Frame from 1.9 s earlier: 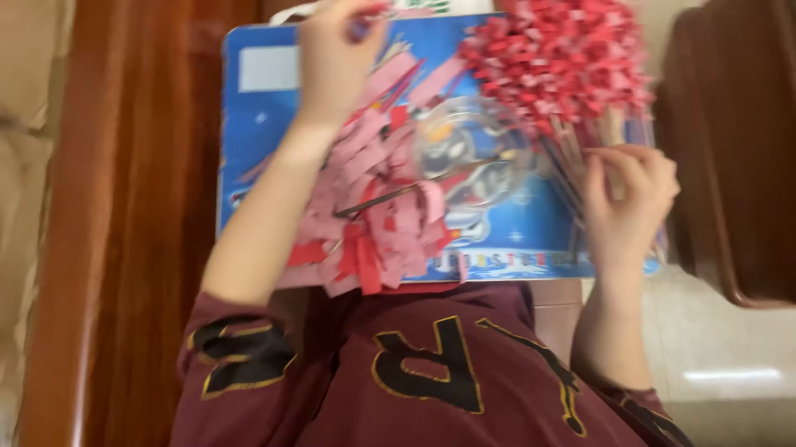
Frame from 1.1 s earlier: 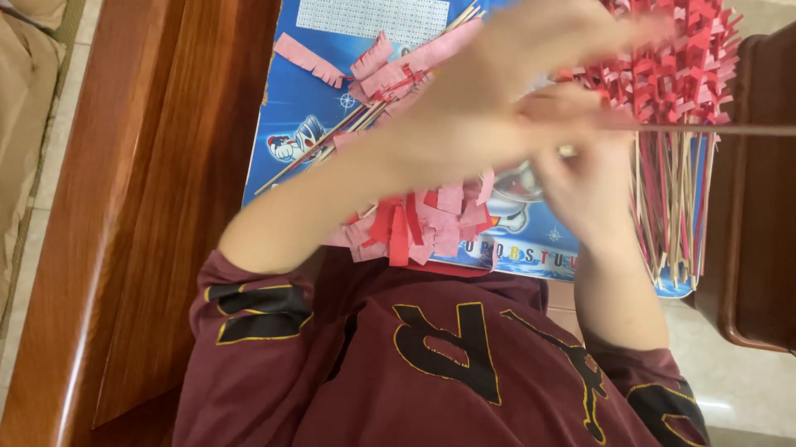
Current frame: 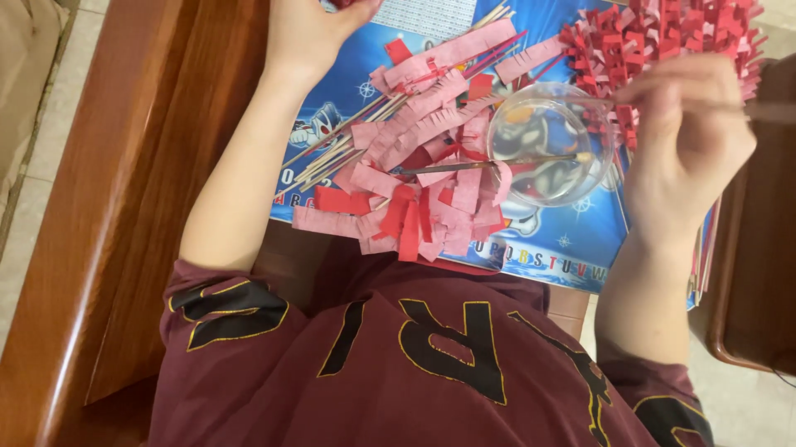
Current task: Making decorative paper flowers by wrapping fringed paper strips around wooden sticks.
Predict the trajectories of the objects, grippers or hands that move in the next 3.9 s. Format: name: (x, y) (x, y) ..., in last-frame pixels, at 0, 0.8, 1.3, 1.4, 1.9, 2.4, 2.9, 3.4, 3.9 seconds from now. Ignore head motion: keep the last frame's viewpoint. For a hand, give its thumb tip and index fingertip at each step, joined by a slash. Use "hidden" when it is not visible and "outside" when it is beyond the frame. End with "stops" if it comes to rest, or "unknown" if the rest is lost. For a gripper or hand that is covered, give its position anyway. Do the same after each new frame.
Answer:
wooden stick with one red side: (690, 108) (471, 8) (484, 11) (466, 25) (486, 36) (503, 110) (656, 116) outside (714, 149)
pink and red fringed paper strip: hidden (402, 25) (436, 40) (435, 54) (443, 56) (473, 148) (549, 149) (521, 133) (455, 143)
pink and red fringed paper strip: hidden (348, 29) (324, 27) (314, 26) (281, 24) hidden hidden hidden hidden
left hand: (375, 2)/(359, 1) outside unknown
right hand: (660, 76)/(626, 94) (432, 15)/outside (466, 36)/(496, 25) (453, 50)/(463, 30) (473, 46)/(481, 30) (469, 137)/(447, 103) (570, 148)/(575, 102) outside/(738, 119) (635, 106)/(609, 109)

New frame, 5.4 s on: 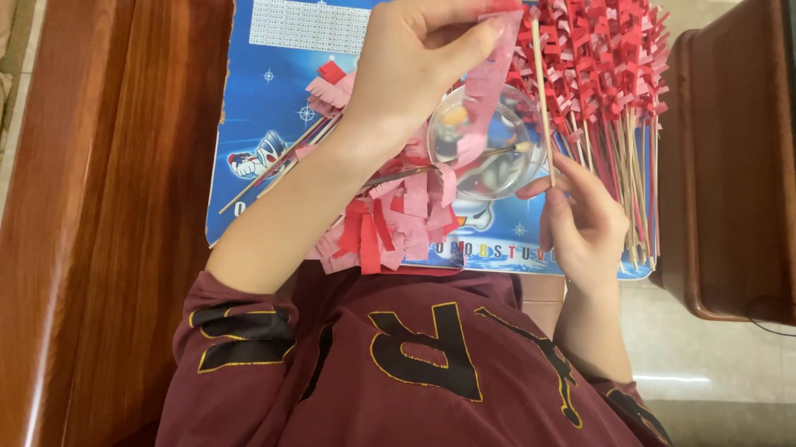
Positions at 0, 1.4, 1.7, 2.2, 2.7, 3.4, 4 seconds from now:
wooden stick with one red side: (546, 130) (559, 157) (559, 149) (565, 148) (548, 148) (547, 148) (535, 153)
pink and red fringed paper strip: (485, 87) (524, 120) (519, 116) (531, 113) (508, 115) (504, 106) (507, 118)
left hand: (492, 30)/(506, 5) (549, 72)/(562, 53) (536, 57)/(545, 44) (533, 63)/(548, 27) (530, 61)/(535, 37) (518, 58)/(504, 56) (520, 88)/(513, 7)
right hand: (554, 191)/(557, 153) (551, 202)/(564, 165) (555, 199)/(562, 171) (558, 192)/(564, 172) (552, 195)/(553, 177) (552, 194)/(554, 177) (537, 191)/(543, 179)

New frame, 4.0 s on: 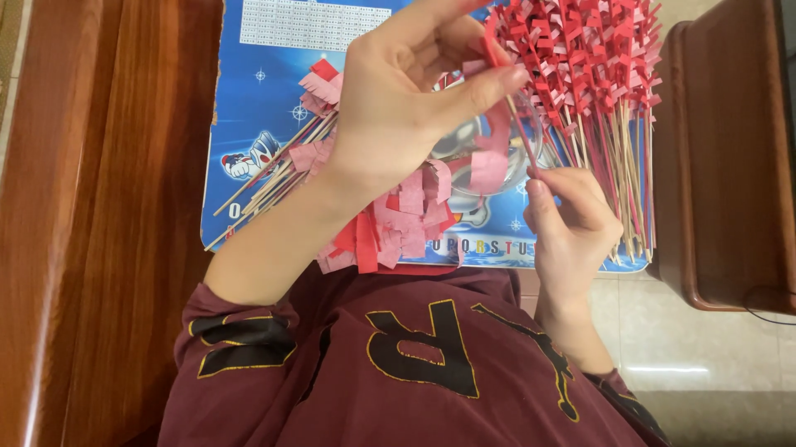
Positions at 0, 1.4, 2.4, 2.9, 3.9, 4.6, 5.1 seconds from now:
wooden stick with one red side: (526, 147) (503, 150) (501, 153) (499, 153) (517, 151) (498, 149) (503, 152)
pink and red fringed paper strip: (495, 112) (486, 87) (506, 92) (506, 96) (496, 106) (485, 136) (479, 120)
left hand: (508, 82)/outside (488, 71)/(485, 68) (495, 84)/(495, 73) (497, 91)/(496, 84) (509, 96)/(514, 95) (488, 106)/(488, 84) (482, 112)/(454, 41)
right hand: (530, 185)/(535, 173) (504, 190)/(513, 169) (497, 194)/(506, 174) (497, 196)/(503, 174) (509, 191)/(511, 178) (505, 197)/(498, 188) (510, 192)/(505, 179)

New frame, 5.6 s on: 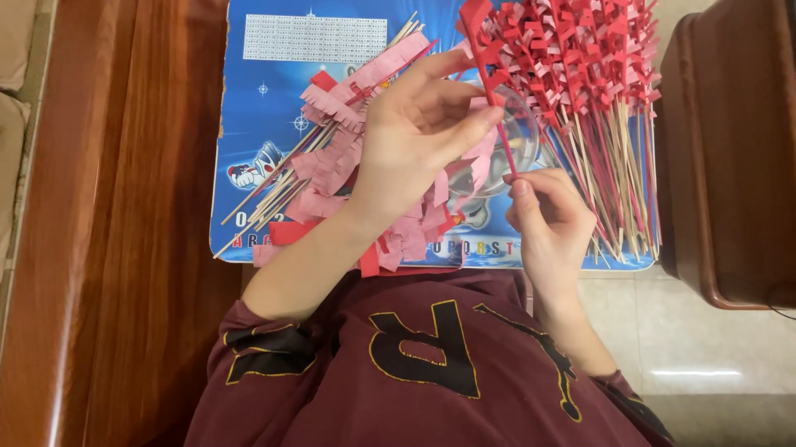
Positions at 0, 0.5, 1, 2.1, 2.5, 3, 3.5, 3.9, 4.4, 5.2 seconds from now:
wooden stick with one red side: (506, 147) (503, 151) (503, 153) (516, 150) (513, 148) (504, 148) (508, 148) (494, 143) (464, 114) (443, 90)
pink and red fringed paper strip: (488, 106) (480, 114) (484, 114) (498, 114) (497, 108) (482, 107) (486, 104) (452, 101) (403, 79) (370, 69)
left hand: (487, 120)/(475, 56) (489, 127)/(476, 69) (493, 138)/(482, 78) (501, 147)/(492, 90) (498, 147)/(484, 87) (492, 138)/(479, 83) (493, 148)/(480, 99) (495, 151)/(491, 97) (445, 109)/(434, 76) (415, 81)/(412, 78)
right hand: (517, 185)/(510, 182) (510, 185)/(517, 181) (507, 184)/(527, 180) (517, 176)/(530, 173) (519, 176)/(525, 166) (517, 178)/(521, 164) (515, 172)/(523, 161) (512, 169)/(522, 160) (515, 174)/(514, 159) (519, 164)/(512, 150)

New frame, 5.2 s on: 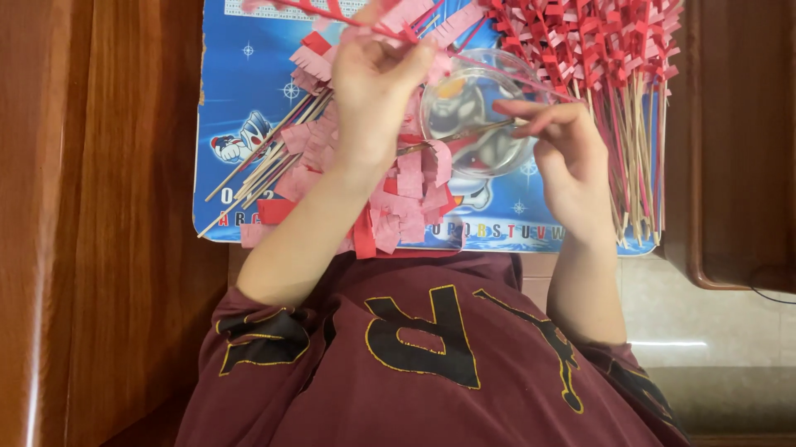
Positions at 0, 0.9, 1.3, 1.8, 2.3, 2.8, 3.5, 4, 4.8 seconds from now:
wooden stick with one red side: (460, 58) (469, 74) (485, 87) (496, 84) (499, 86) (495, 93) (481, 86) (457, 87) (487, 97)
pink and red fringed paper strip: (379, 31) (401, 46) (439, 46) (458, 44) (475, 48) (471, 49) (442, 9) outside (469, 23)
left hand: (430, 47)/(426, 43) (463, 74)/(444, 12) (469, 83)/(442, 17) (456, 77)/(448, 28) (482, 101)/(465, 29) (490, 106)/(471, 39) (483, 107)/(470, 63) (475, 120)/(484, 101) (481, 110)/(490, 96)
right hand: (538, 144)/(532, 128) (526, 148)/(517, 144) (520, 124)/(521, 112) (519, 118)/(528, 106) (512, 125)/(525, 120) (508, 132)/(521, 129) (501, 136)/(515, 131) (492, 151)/(503, 142) (500, 161)/(503, 156)

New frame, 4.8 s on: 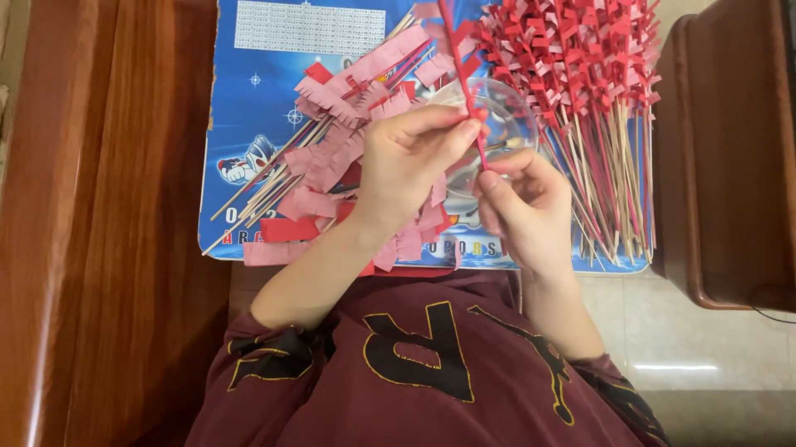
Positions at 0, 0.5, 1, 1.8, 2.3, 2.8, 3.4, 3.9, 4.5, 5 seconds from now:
wooden stick with one red side: (473, 118) (465, 118) (477, 122) (527, 118) (620, 124) hidden hidden hidden hidden hidden
pink and red fringed paper strip: (454, 52) (444, 58) (460, 61) (524, 57) (617, 69) hidden hidden hidden hidden hidden
thin wooden stick: hidden hidden hidden hidden hidden hidden hidden (407, 26) (393, 26) (363, 31)
left hand: (466, 131)/(474, 117) (463, 129)/(467, 128) (473, 137)/(471, 118) (472, 142)/(472, 109) (276, 110)/(272, 85) (286, 87)/(292, 69) (403, 56)/(389, 46) (407, 40)/(399, 31) (392, 31)/(386, 25) outside
right hand: (488, 177)/(490, 172) (483, 175)/(490, 169) (491, 169)/(497, 165) (525, 163)/(534, 158) (628, 156)/(632, 153) (623, 155)/(635, 144) (630, 156)/(641, 146) (618, 158)/(625, 148) (621, 160)/(616, 153) (619, 159)/(613, 150)

